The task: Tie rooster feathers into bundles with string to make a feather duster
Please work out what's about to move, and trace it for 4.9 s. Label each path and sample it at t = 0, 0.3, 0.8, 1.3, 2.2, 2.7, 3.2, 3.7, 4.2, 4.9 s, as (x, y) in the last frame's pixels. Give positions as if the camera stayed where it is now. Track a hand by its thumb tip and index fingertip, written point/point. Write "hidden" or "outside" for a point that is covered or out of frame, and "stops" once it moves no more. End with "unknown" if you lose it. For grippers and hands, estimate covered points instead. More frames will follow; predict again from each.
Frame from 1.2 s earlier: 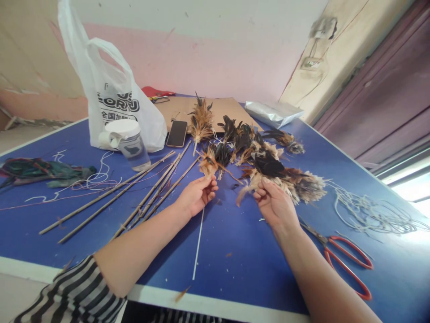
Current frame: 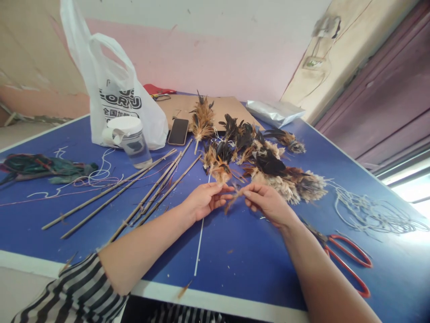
small brown rooster feather bundle: (221, 174) (224, 176) (226, 175) (226, 176) (228, 181) (226, 174) (232, 180) (236, 184) (241, 187) (244, 191)
left hand: (224, 185)/(228, 188) (225, 187)/(229, 190) (227, 187)/(231, 190) (226, 187)/(231, 189) (230, 195)/(233, 194) (229, 185)/(227, 190) (233, 190)/(232, 196) (237, 195)/(234, 202) (239, 198)/(234, 206) (241, 204)/(239, 213)
right hand: (245, 191)/(244, 194) (240, 195)/(238, 194) (241, 191)/(241, 192) (240, 192)/(239, 192) (238, 202)/(231, 197) (244, 189)/(242, 197) (242, 192)/(240, 193) (240, 194)/(239, 195) (236, 196)/(239, 186) (235, 201)/(236, 203)

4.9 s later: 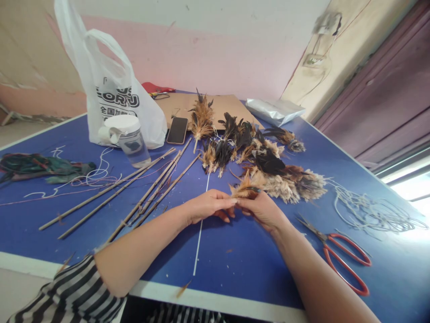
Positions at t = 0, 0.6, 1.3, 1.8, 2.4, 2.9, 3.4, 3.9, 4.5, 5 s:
small brown rooster feather bundle: (244, 190) (243, 194) (233, 179) (221, 169) (231, 182) (243, 192) (244, 191) (240, 191) (226, 173) (234, 184)
left hand: (240, 203)/(239, 212) (239, 208)/(236, 217) (233, 192)/(234, 198) (228, 183)/(231, 186) (235, 194)/(239, 198) (242, 202)/(239, 216) (239, 202)/(241, 207) (233, 198)/(233, 210) (230, 183)/(236, 188) (237, 195)/(244, 197)
right hand: (235, 200)/(236, 202) (233, 201)/(233, 198) (237, 192)/(239, 180) (229, 197)/(231, 196) (234, 198)/(241, 204) (237, 199)/(236, 201) (239, 195)/(238, 195) (239, 195)/(236, 193) (233, 199)/(240, 175) (242, 197)/(245, 171)

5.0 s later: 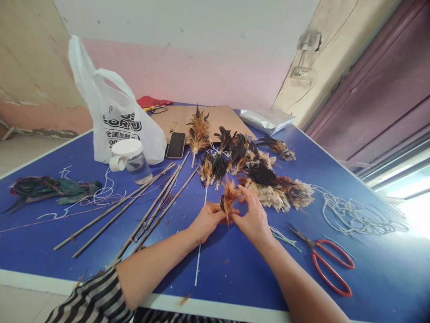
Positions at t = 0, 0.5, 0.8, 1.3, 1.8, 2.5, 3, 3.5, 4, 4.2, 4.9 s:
small brown rooster feather bundle: (228, 199) (219, 190) (230, 201) (201, 175) (211, 179) (219, 187) (219, 185) (215, 185) (221, 189) (223, 193) (217, 186)
short piece of pale string: hidden hidden hidden hidden (263, 228) (263, 227) (252, 227) (226, 206) (228, 209) (225, 208) (224, 208)
left hand: (231, 210)/(238, 211) (225, 203)/(227, 204) (232, 212)/(233, 220) (208, 188)/(209, 187) (215, 196)/(219, 196) (222, 201)/(225, 203) (223, 201)/(227, 203) (219, 198)/(222, 199) (223, 203)/(225, 204) (225, 207)/(226, 210) (219, 199)/(220, 201)
right hand: (236, 210)/(238, 187) (233, 207)/(232, 206) (229, 210)/(228, 209) (267, 195)/(266, 196) (274, 233)/(273, 238) (273, 233)/(271, 237) (254, 212)/(257, 215) (226, 206)/(229, 202) (233, 209)/(229, 210) (231, 209)/(225, 211) (234, 211)/(230, 213)

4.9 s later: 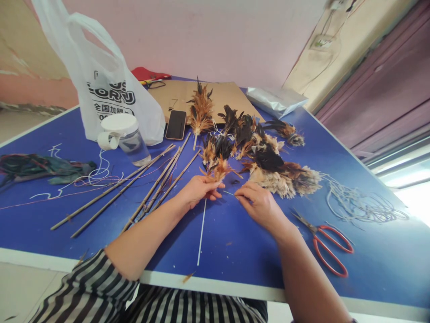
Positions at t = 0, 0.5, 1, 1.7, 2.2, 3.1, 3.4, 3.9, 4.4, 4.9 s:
small brown rooster feather bundle: (221, 170) (228, 183) (231, 188) (223, 206) (221, 209) (234, 223) (243, 185) (228, 177) (227, 174) (224, 170)
short piece of pale string: (228, 193) (227, 198) (227, 201) (224, 209) (223, 214) (224, 220) (233, 193) (225, 190) (224, 189) (228, 181)
left hand: (223, 184)/(224, 186) (233, 196)/(232, 200) (233, 200)/(229, 205) (229, 213)/(224, 217) (223, 218)/(221, 222) (220, 222)/(219, 231) (234, 196)/(234, 205) (226, 186)/(225, 192) (224, 184)/(223, 187) (221, 183)/(224, 184)
right hand: (239, 196)/(234, 198) (232, 199)/(229, 201) (235, 198)/(231, 201) (228, 205)/(225, 207) (226, 208)/(223, 210) (229, 212)/(231, 214) (237, 195)/(235, 199) (227, 192)/(228, 196) (229, 191)/(230, 196) (235, 186)/(232, 190)

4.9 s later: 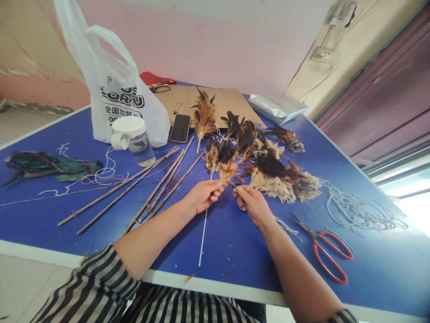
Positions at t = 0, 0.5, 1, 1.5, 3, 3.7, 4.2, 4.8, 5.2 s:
small brown rooster feather bundle: (227, 173) (234, 176) (231, 174) (230, 175) (231, 179) (230, 180) (230, 178) (233, 181) (225, 201)
short piece of pale string: (230, 184) (232, 187) (234, 186) (230, 192) (230, 194) (229, 197) (228, 195) (227, 191) (227, 201)
left hand: (224, 186)/(227, 186) (230, 188)/(231, 190) (227, 188)/(230, 190) (225, 195)/(227, 193) (224, 197)/(225, 193) (224, 200)/(222, 200) (225, 198)/(224, 196) (228, 189)/(225, 197) (224, 204)/(223, 212)
right hand: (237, 189)/(234, 192) (238, 190)/(237, 188) (243, 186)/(239, 186) (239, 192)/(234, 184) (238, 194)/(235, 185) (236, 201)/(231, 194) (233, 194)/(233, 198) (232, 198)/(227, 201) (230, 200)/(228, 203)

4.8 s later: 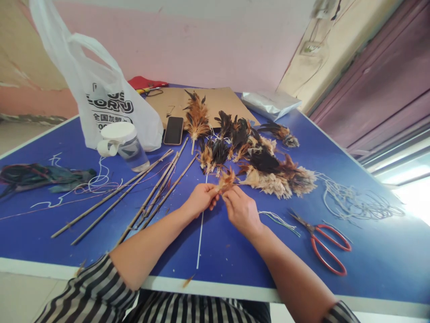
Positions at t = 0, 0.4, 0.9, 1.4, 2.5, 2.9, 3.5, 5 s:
small brown rooster feather bundle: (227, 180) (221, 201) (227, 216) (228, 212) (226, 180) (229, 183) (233, 183) (228, 180)
short piece of pale string: (221, 191) (221, 201) (222, 215) hidden (221, 190) (224, 191) stops
left hand: (223, 189)/(220, 197) (219, 204)/(219, 212) (224, 218)/(221, 224) (224, 213)/(222, 215) (224, 188)/(221, 193) (226, 192)/(223, 196) (229, 193)/(230, 198) (223, 198)/(225, 195)
right hand: (227, 198)/(222, 201) (225, 200)/(223, 203) (228, 209)/(227, 215) (229, 209)/(230, 215) (224, 197)/(227, 188) (228, 198)/(221, 193) (233, 187)/(233, 189) (226, 194)/(226, 198)

